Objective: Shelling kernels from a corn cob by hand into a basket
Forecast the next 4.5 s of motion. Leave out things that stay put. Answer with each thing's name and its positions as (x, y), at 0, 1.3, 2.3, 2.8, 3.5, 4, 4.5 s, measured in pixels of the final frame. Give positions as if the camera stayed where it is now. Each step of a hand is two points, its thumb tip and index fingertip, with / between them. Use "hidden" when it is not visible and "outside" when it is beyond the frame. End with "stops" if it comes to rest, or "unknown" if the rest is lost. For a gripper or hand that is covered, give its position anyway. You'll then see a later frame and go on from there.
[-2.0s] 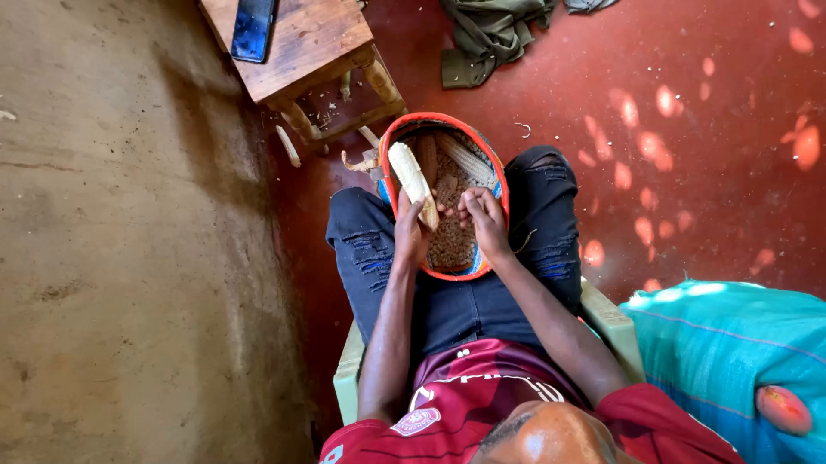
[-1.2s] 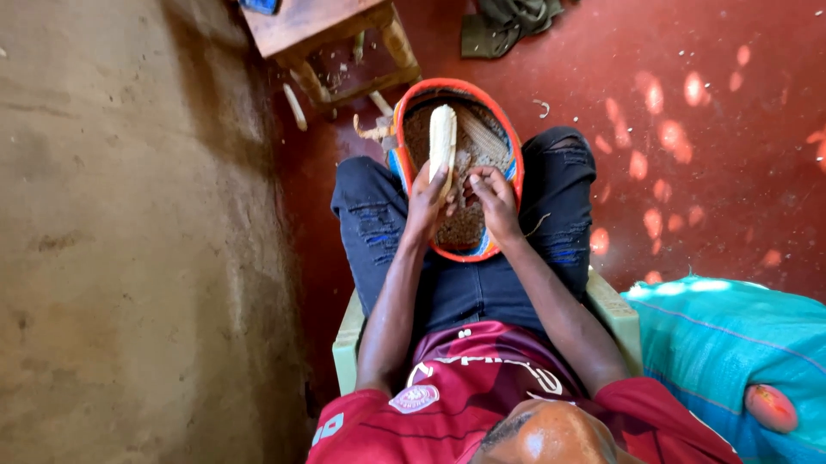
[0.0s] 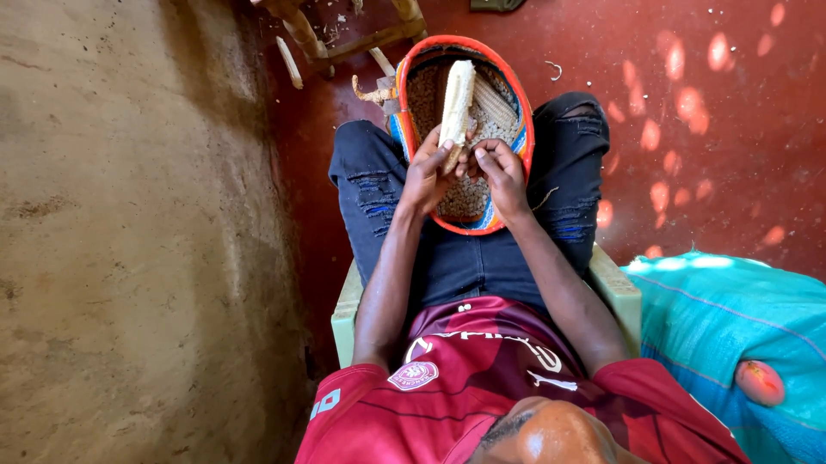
white corn cob: (454, 113) (446, 123) (446, 117) (456, 135) (441, 136) stops
left hand: (453, 142)/(457, 119) (459, 144)/(457, 128) (453, 140)/(455, 119) (462, 117)/(461, 110) (445, 111)/(440, 110) (450, 111)/(445, 111) (448, 118)/(437, 114)
right hand: (478, 150)/(474, 148) (477, 153)/(472, 154) (455, 168)/(454, 154) (462, 171)/(460, 167) (451, 171)/(453, 165) (448, 169)/(452, 145) (470, 147)/(464, 154)

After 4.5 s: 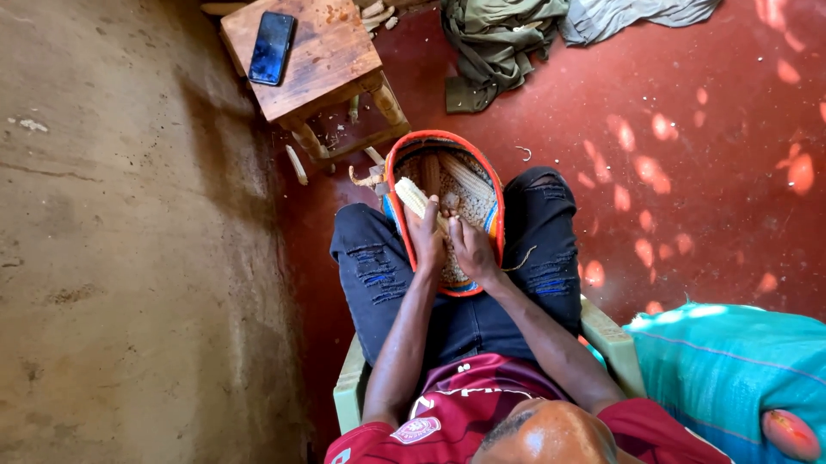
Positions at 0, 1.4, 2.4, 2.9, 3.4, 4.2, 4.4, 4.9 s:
left hand: (430, 195)/(421, 194) (449, 202)/(442, 188) (454, 249)/(442, 209) (413, 181)/(427, 181) (401, 176)/(416, 184) (409, 182)/(413, 177) (408, 182)/(417, 178) (396, 180)/(414, 183)
right hand: (450, 216)/(446, 223) (435, 249)/(434, 223) (442, 202)/(433, 188) (433, 229)/(430, 222) (429, 231)/(430, 231) (439, 230)/(443, 245) (439, 224)/(438, 234) (451, 220)/(440, 227)

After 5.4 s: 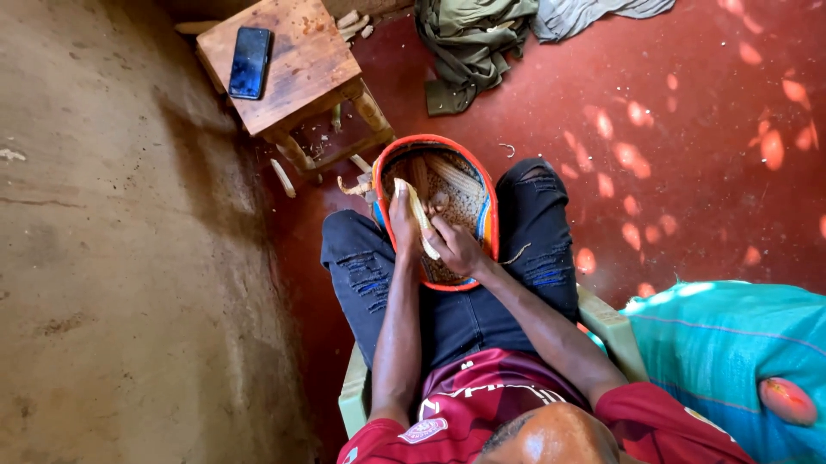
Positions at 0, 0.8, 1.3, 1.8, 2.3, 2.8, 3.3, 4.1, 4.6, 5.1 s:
white corn cob: (418, 219) (422, 219) (427, 226) (432, 232) (431, 235) (435, 231) (434, 228) (435, 226) (431, 222) (429, 217)
left hand: (405, 186)/(416, 192) (412, 187)/(423, 192) (408, 183)/(418, 195) (424, 187)/(435, 199) (421, 192)/(436, 195) (420, 184)/(447, 180) (416, 185)/(440, 180) (410, 179)/(437, 188) (400, 177)/(423, 196) (411, 166)/(422, 187)
right hand: (424, 228)/(424, 229) (433, 211)/(433, 236) (418, 219)/(422, 204) (420, 210)/(419, 199) (430, 203)/(424, 215) (421, 195)/(413, 204) (417, 195)/(411, 205) (424, 206)/(425, 192) (429, 212)/(428, 201) (430, 215)/(426, 210)

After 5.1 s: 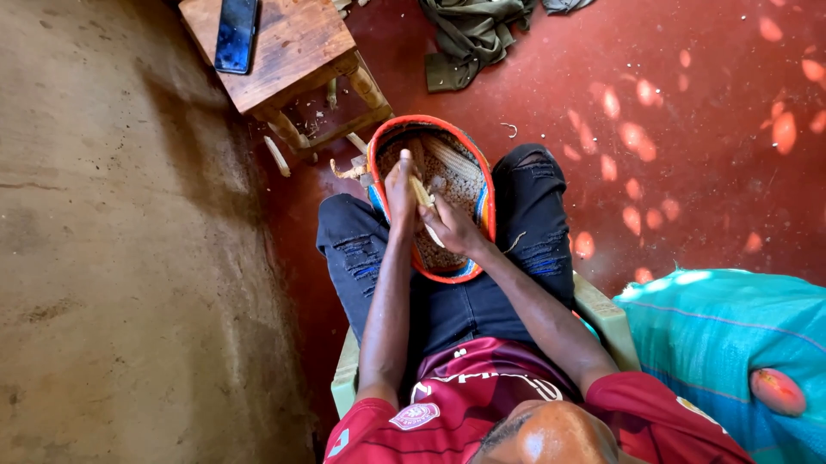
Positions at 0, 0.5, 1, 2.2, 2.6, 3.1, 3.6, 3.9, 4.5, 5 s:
left hand: (407, 153)/(418, 175) (404, 153)/(412, 171) (399, 152)/(408, 169) (392, 149)/(399, 162) (398, 147)/(404, 161) (394, 151)/(402, 162) (402, 156)/(409, 164) (392, 160)/(404, 171) (391, 161)/(410, 174) (406, 162)/(428, 181)
right hand: (426, 204)/(422, 198) (437, 190)/(430, 204) (438, 198)/(432, 210) (431, 225)/(430, 212) (436, 232)/(426, 219) (428, 226)/(433, 224) (424, 216)/(430, 219) (432, 209)/(432, 224) (427, 204)/(427, 216) (425, 197)/(420, 212)

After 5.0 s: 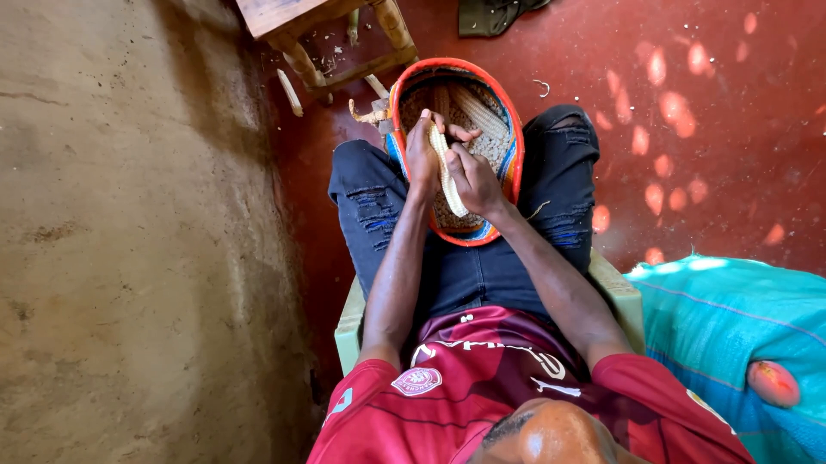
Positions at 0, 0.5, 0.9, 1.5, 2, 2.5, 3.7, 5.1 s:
white corn cob: (447, 171) (451, 174) (454, 173) (456, 177) (457, 175) (453, 169) (450, 155) (448, 147)
left hand: (440, 107)/(461, 132) (440, 114)/(463, 130) (444, 117)/(474, 123) (448, 125)/(476, 122) (437, 116)/(463, 132) (428, 104)/(444, 126) (419, 90)/(431, 110) (426, 83)/(434, 98)
right hand: (452, 150)/(443, 166) (458, 135)/(446, 159) (460, 130)/(437, 134) (463, 140)/(446, 132) (449, 143)/(435, 129) (458, 152)/(453, 169) (468, 155)/(471, 177) (450, 175)/(453, 158)

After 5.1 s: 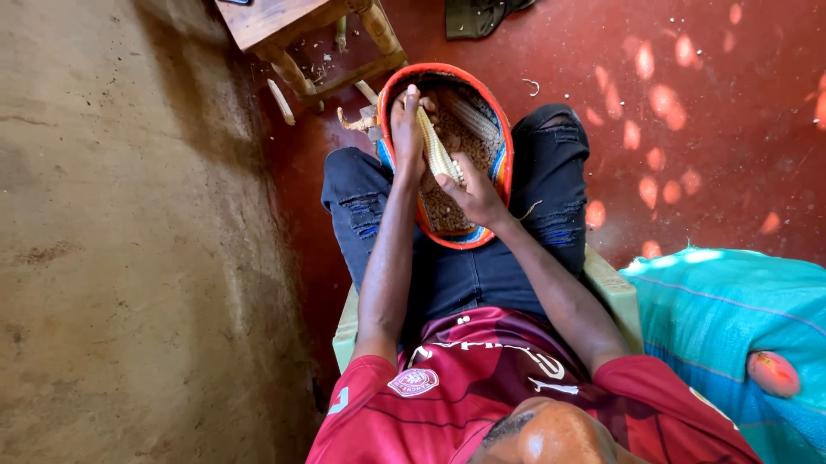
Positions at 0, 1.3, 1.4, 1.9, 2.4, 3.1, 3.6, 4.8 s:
white corn cob: (436, 150) (430, 151) (434, 149) (435, 165) (440, 168) (447, 180) (453, 180) (453, 187)
left hand: (412, 87)/(421, 101) (406, 115)/(434, 127) (412, 115)/(436, 126) (412, 111)/(434, 127) (430, 106)/(456, 129) (438, 121)/(469, 126) (437, 127)/(467, 115) (441, 127)/(464, 124)
right hand: (440, 177)/(442, 161) (451, 151)/(438, 164) (436, 155)/(432, 140) (434, 162)/(431, 147) (434, 152)/(432, 133) (442, 143)/(441, 162) (443, 127)/(436, 147) (437, 138)/(439, 126)

